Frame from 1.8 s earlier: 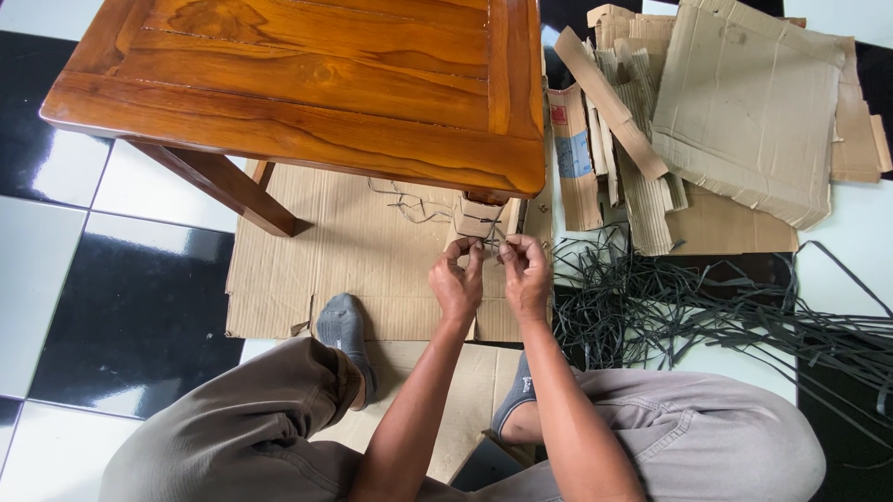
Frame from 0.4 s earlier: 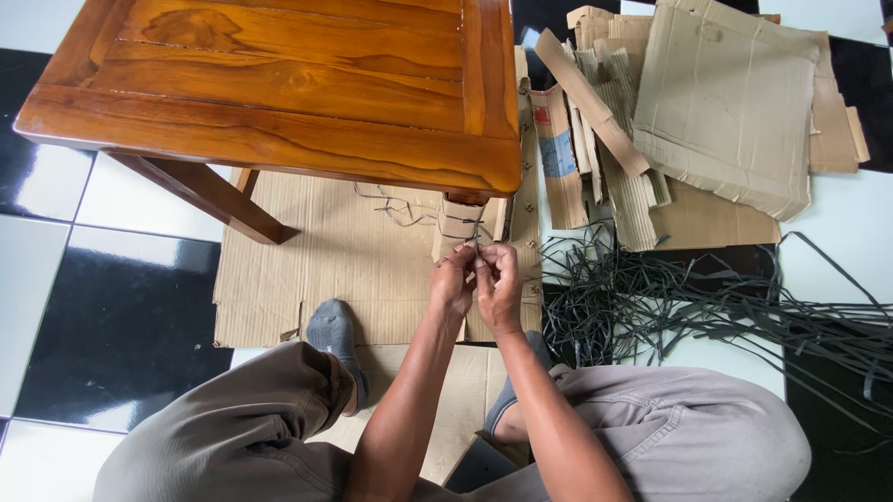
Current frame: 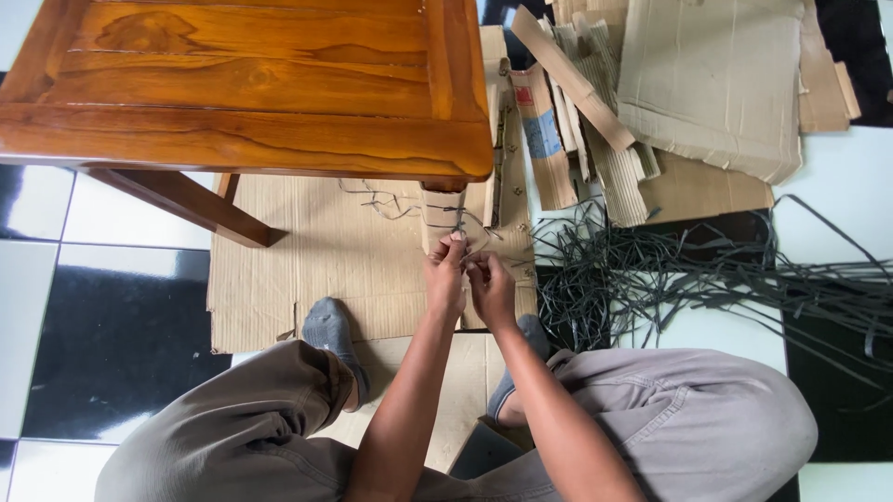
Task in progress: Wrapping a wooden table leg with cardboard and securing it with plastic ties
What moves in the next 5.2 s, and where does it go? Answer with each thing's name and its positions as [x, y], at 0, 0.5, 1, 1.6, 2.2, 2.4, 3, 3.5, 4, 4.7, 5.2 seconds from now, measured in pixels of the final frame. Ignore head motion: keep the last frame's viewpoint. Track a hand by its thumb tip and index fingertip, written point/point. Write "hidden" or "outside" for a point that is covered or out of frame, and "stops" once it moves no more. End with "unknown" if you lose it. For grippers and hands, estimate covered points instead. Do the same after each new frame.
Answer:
small metal cutter blade: [474, 259] [544, 286] hidden hidden hidden hidden [475, 229] [472, 247] [471, 256] [470, 259] [472, 245]
black plastic tie: hidden hidden [552, 290] [485, 281] [492, 228] [463, 226] [439, 231] [441, 245] [445, 267] [453, 269] [442, 258]
left hand: [462, 235]/[461, 240] [472, 282]/[470, 283] [465, 297]/[465, 298] [482, 276]/[481, 279] [412, 208]/[414, 202] [414, 183]/[427, 178] [417, 231]/[417, 231] [425, 247]/[427, 248] [438, 258]/[437, 258] [450, 260]/[447, 261] [451, 259]/[447, 262]
right hand: [470, 263]/[470, 263] [548, 288]/[550, 283] [554, 296]/[557, 284] [488, 286]/[487, 284] [515, 207]/[518, 216] [467, 191]/[468, 201] [472, 222]/[470, 221] [463, 244]/[461, 247] [452, 267]/[448, 272] [455, 275]/[452, 272] [438, 259]/[446, 255]

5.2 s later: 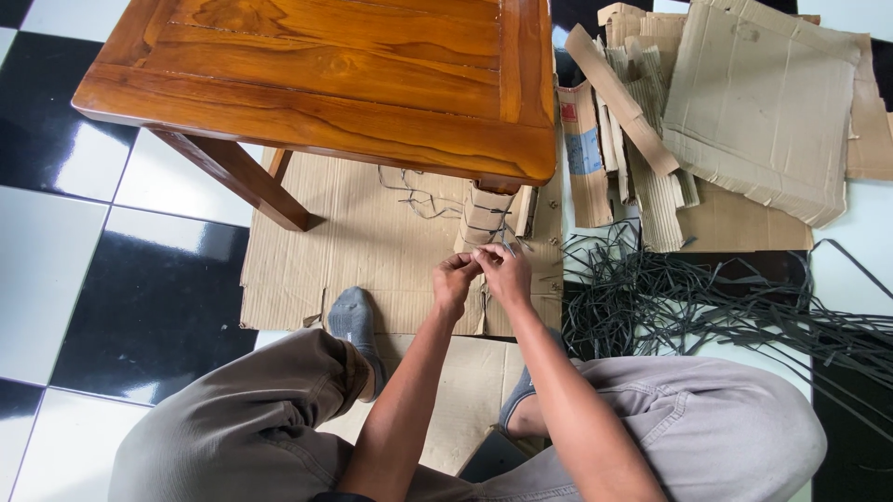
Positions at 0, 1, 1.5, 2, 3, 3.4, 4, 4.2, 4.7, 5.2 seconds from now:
right hand: [473, 254]/[480, 252] [481, 252]/[482, 254] [488, 257]/[487, 255] [492, 255]/[483, 249] [490, 253]/[486, 250] [489, 255]/[484, 251] [498, 246]/[502, 244] [498, 244]/[505, 242] [500, 238]/[505, 241] [495, 247]/[496, 252]

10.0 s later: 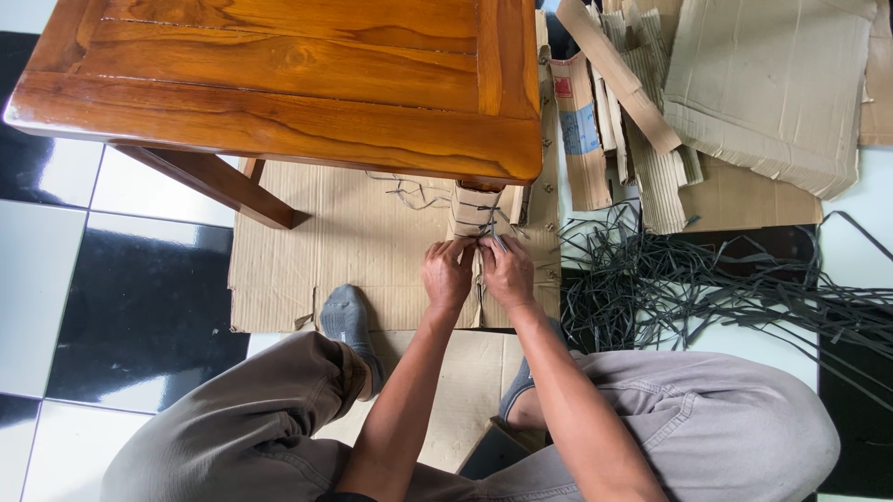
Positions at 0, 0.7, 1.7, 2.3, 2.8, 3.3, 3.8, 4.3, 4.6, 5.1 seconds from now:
black plastic tie: hidden hidden hidden hidden hidden hidden [593, 288] [594, 255] [555, 270] [518, 291]
left hand: [474, 246]/[474, 245] [468, 248]/[468, 245] [466, 244]/[469, 243] [480, 242]/[478, 241] [480, 240]/[479, 242] [503, 261]/[499, 263] [504, 275]/[501, 275] [537, 272]/[532, 270] [554, 262]/[555, 271] [513, 278]/[511, 282]
right hand: [483, 248]/[478, 245] [488, 248]/[485, 243] [505, 243]/[505, 240] [503, 249]/[502, 248] [509, 254]/[509, 253] [558, 279]/[557, 276] [599, 298]/[596, 293] [606, 251]/[610, 247] [567, 273]/[568, 264] [521, 303]/[520, 300]

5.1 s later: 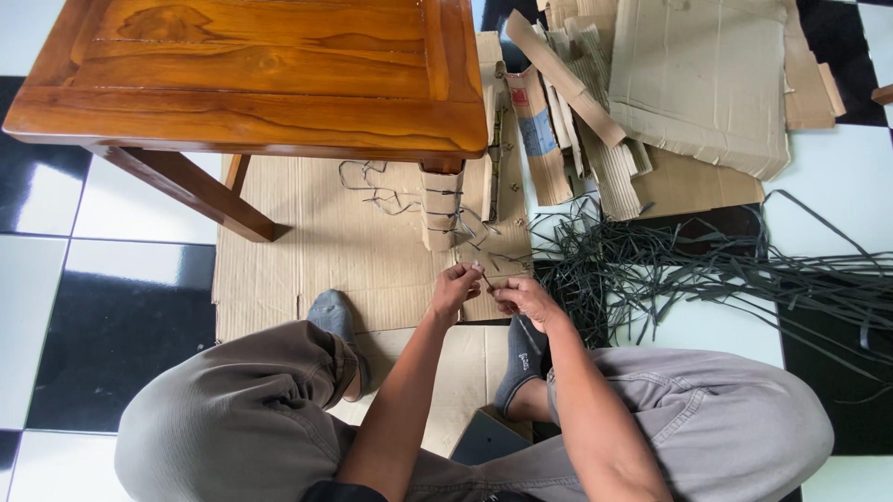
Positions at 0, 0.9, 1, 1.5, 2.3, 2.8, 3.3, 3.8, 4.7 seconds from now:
small metal cutter blade: hidden hidden hidden [487, 244] [470, 239] [448, 253] [449, 252] [461, 236] [468, 239]
black plastic tie: [487, 282] [488, 252] [494, 253] [468, 241] [434, 241] [441, 259] [445, 257] [441, 250] [440, 248]
left hand: [482, 270]/[481, 274] [406, 243]/[402, 248] [401, 231]/[399, 234] [424, 193]/[432, 199] [422, 247]/[419, 247] [441, 254]/[437, 256] [447, 259]/[444, 258] [448, 265]/[447, 262] [440, 253]/[440, 258]
right hand: [491, 293]/[490, 291] [505, 247]/[516, 258] [525, 228]/[525, 238] [471, 217]/[475, 217] [452, 238]/[452, 242] [446, 267]/[444, 276] [451, 270]/[448, 265] [437, 251]/[436, 245] [445, 252]/[440, 250]

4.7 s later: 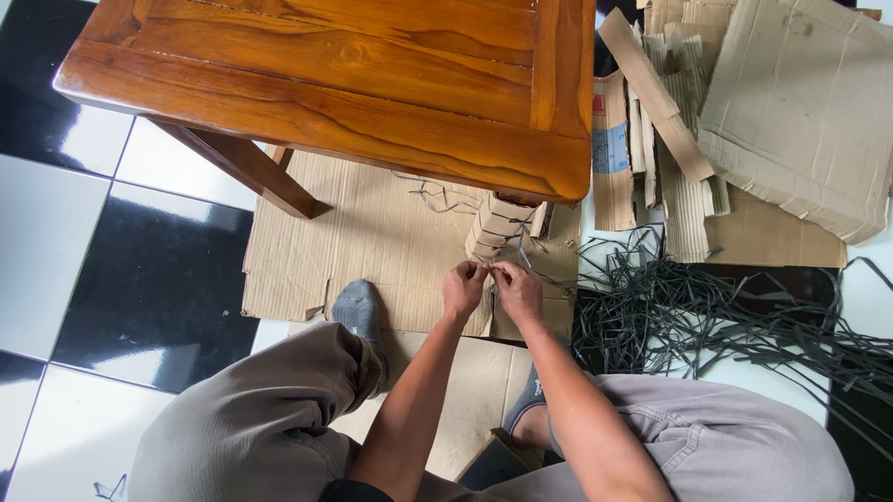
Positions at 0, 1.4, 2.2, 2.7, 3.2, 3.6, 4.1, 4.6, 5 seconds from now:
small metal cutter blade: [522, 262] [523, 261] [533, 261] [499, 267] [523, 263] stops
right hand: [495, 272]/[489, 268] [508, 260]/[507, 256] [521, 254]/[524, 256] [488, 279]/[489, 282] [492, 267]/[493, 267] [497, 265]/[495, 261] stops

